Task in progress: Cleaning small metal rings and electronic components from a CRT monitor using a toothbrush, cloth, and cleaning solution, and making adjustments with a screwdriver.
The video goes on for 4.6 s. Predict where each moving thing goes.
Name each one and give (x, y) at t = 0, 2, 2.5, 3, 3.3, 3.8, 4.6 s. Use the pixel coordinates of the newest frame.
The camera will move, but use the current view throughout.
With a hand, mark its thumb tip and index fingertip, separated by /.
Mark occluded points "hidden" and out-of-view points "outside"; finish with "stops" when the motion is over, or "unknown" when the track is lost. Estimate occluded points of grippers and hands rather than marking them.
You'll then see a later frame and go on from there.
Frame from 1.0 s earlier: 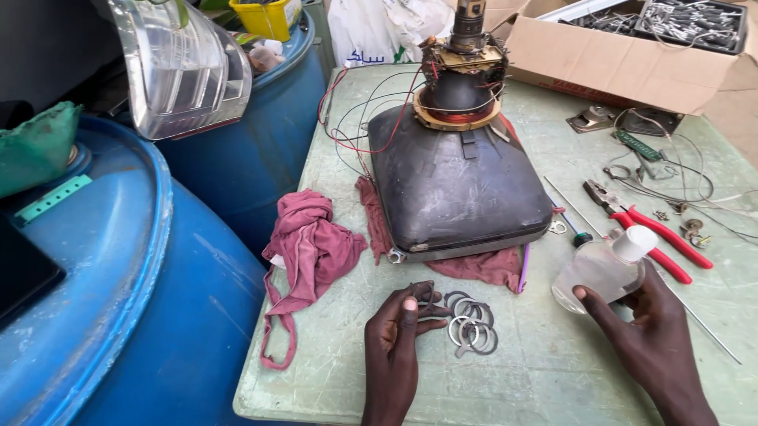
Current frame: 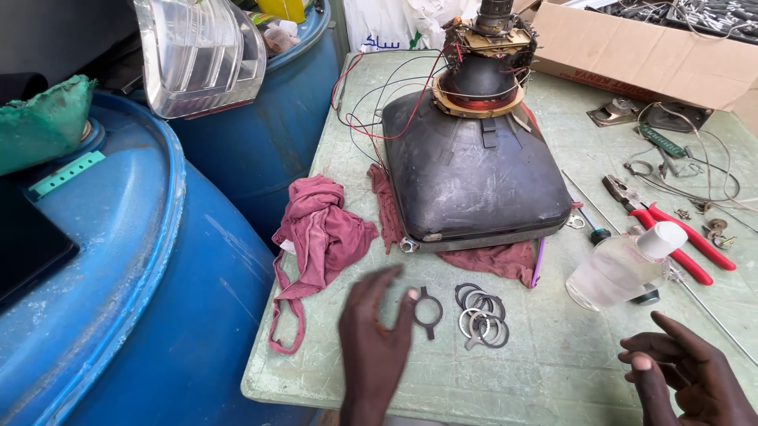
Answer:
crumpled pink cloth with strap: (320, 237) (715, 384) (429, 354) (345, 280) (354, 284) (342, 285) (342, 285)
purple toothbrush: (539, 260) (539, 260) (539, 260) (539, 260) (539, 260) (539, 260) (561, 258)
left hand: (408, 289)/(402, 267) outside/(656, 425) (410, 315)/(404, 298) (358, 261)/(313, 224) (357, 272)/(336, 254) (355, 282)/(299, 242) (478, 351)/(477, 318)
right hand: (640, 353)/(660, 317) (682, 368)/(681, 349) outside/(474, 384) (696, 312)/(681, 296) (673, 278)/(665, 261) (562, 194)/(552, 200) (564, 207)/(558, 200)

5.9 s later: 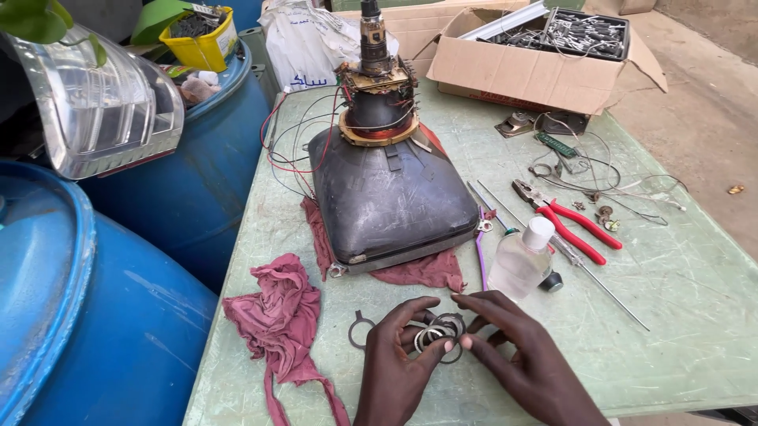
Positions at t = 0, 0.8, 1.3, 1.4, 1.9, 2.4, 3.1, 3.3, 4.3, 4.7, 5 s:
bunch of black and white rings: (441, 336) (437, 329) (439, 329) (453, 327) (471, 326) (464, 331) (445, 342) (447, 341) (437, 345) (427, 343) (424, 334)
left hand: (450, 343)/(441, 299) (442, 323)/(435, 289) (440, 324)/(432, 301) (438, 333)/(426, 302) (434, 360)/(428, 361) (434, 341)/(432, 346) (440, 329)/(446, 325) (448, 328)/(437, 303) (403, 327)/(434, 307) (400, 320)/(427, 307) (392, 314)/(427, 300)
right hand: (462, 338)/(449, 296) (446, 331)/(437, 312) (442, 329)/(439, 318) (454, 327)/(452, 314) (475, 328)/(463, 306) (470, 330)/(457, 304) (457, 340)/(442, 321) (452, 340)/(440, 318) (460, 320)/(454, 313) (562, 293)/(571, 273) (511, 280)/(543, 235)

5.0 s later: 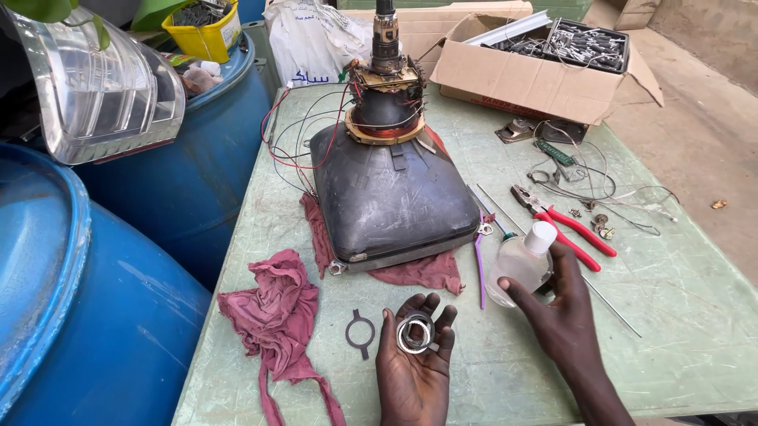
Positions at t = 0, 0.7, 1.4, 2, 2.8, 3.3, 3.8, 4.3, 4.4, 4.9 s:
clear plastic bottle with white cap: (522, 265) (495, 332) (478, 339) (481, 345) (479, 352) (477, 349) (472, 341) (475, 332) (477, 328) (494, 327)
bunch of black and white rings: (416, 333) (429, 328) (427, 331) (429, 330) (432, 330) (432, 333) (436, 336) stops
left hand: (385, 312)/(419, 299) (399, 310)/(430, 289) (403, 307)/(423, 301) (407, 313)/(426, 301) (407, 311)/(431, 299) (409, 311)/(434, 301) (409, 313)/(435, 302) (411, 313)/(437, 300) (411, 312)/(437, 301) (412, 312)/(443, 299)
right hand: (503, 282)/(536, 238) (499, 359)/(474, 299) (497, 368)/(464, 304) (503, 372)/(471, 310) (502, 371)/(467, 314) (498, 370)/(464, 312) (490, 361)/(451, 300) (493, 353)/(466, 295) (496, 351)/(471, 292) (510, 349)/(484, 291)

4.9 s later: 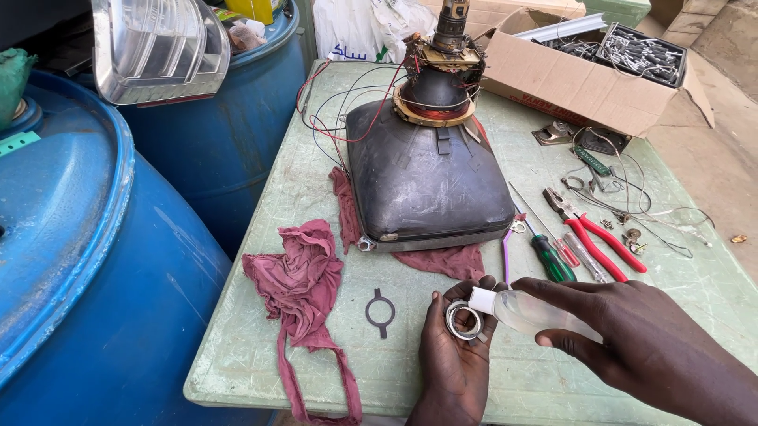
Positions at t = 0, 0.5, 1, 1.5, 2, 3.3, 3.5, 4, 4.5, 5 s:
clear plastic bottle with white cap: (534, 314) (548, 326) (550, 332) (577, 294) (580, 257) (519, 303) (491, 324) (532, 324) (506, 323) (503, 322)
bunch of black and white rings: (463, 319) (461, 317) (461, 315) (460, 314) (451, 312) (473, 303) (469, 308) (458, 322) stops
left hand: (437, 293)/(471, 284) (437, 291)/(470, 282) (438, 290)/(472, 278) (433, 289)/(468, 278) (425, 284)/(456, 278) (438, 279)/(470, 269) (432, 281)/(471, 264) (422, 282)/(459, 256) (440, 285)/(461, 261) (430, 285)/(461, 262)
right hand: (539, 340)/(517, 281) (554, 353)/(529, 293) (559, 359)/(529, 299) (584, 305)/(566, 255) (577, 274)/(575, 231) (488, 321)/(496, 292) (474, 339)/(475, 302) (523, 351)/(527, 306) (499, 345)/(472, 294) (500, 346)/(473, 300)

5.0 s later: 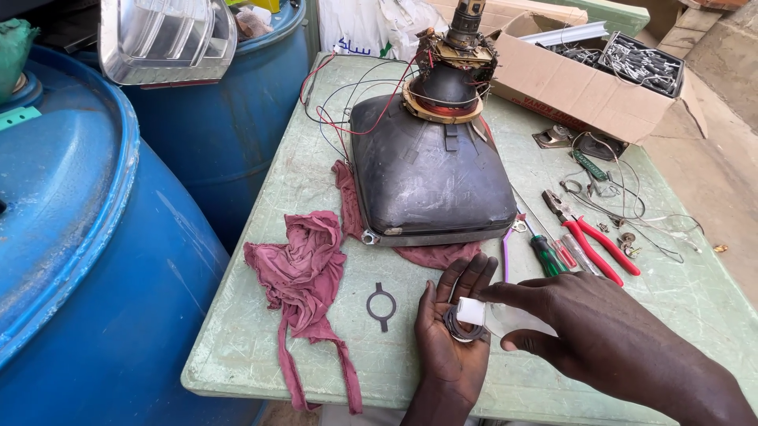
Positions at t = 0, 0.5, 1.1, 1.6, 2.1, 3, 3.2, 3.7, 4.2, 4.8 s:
clear plastic bottle with white cap: (507, 319) (511, 304) (513, 281) (535, 294) (529, 305) (629, 229) (593, 165) (549, 147) (588, 137) (588, 137)
bunch of black and white rings: (462, 324) (461, 302) (466, 297) (464, 295) (463, 297) (462, 297) (462, 298) (461, 297) hidden hidden
left hand: (432, 282)/(464, 260) (428, 260)/(467, 240) (424, 253)/(471, 233) (421, 255)/(470, 233) (421, 255)/(472, 233) (421, 256)/(469, 235) (421, 257)/(467, 236) (419, 257)/(464, 236) (444, 258)/(484, 224) (446, 266)/(475, 225)
right hand: (503, 343)/(477, 297) (502, 328)/(473, 276) (501, 306)/(476, 252) (519, 318)/(508, 273) (516, 325)/(502, 283) (611, 214)/(615, 195) (587, 154)/(609, 138) (532, 145)/(564, 125) (469, 268)/(471, 209) (457, 275)/(448, 223)

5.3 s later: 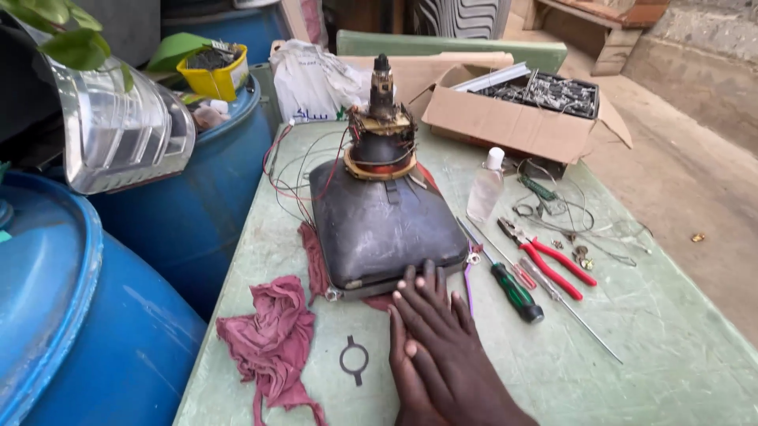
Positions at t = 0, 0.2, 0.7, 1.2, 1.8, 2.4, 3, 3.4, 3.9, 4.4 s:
bunch of black and white rings: hidden (441, 355) (430, 342) (424, 344) hidden hidden (442, 336) (444, 337) hidden hidden
left hand: (408, 306)/(432, 276) (409, 305)/(430, 279) (421, 310)/(416, 280) (423, 308)/(412, 286) (405, 304)/(428, 270) (397, 289)/(433, 259) (399, 300)/(433, 273) (404, 302)/(433, 278) (396, 298)/(419, 267) (411, 292)/(424, 255)
right hand: (412, 336)/(396, 288) (434, 284)/(438, 241) (447, 296)/(439, 266) (429, 328)/(416, 321) (399, 349)/(387, 300) (430, 306)/(427, 258) (462, 268)/(468, 230) (453, 294)/(461, 251) (432, 351)/(416, 302) (442, 345)/(434, 292)

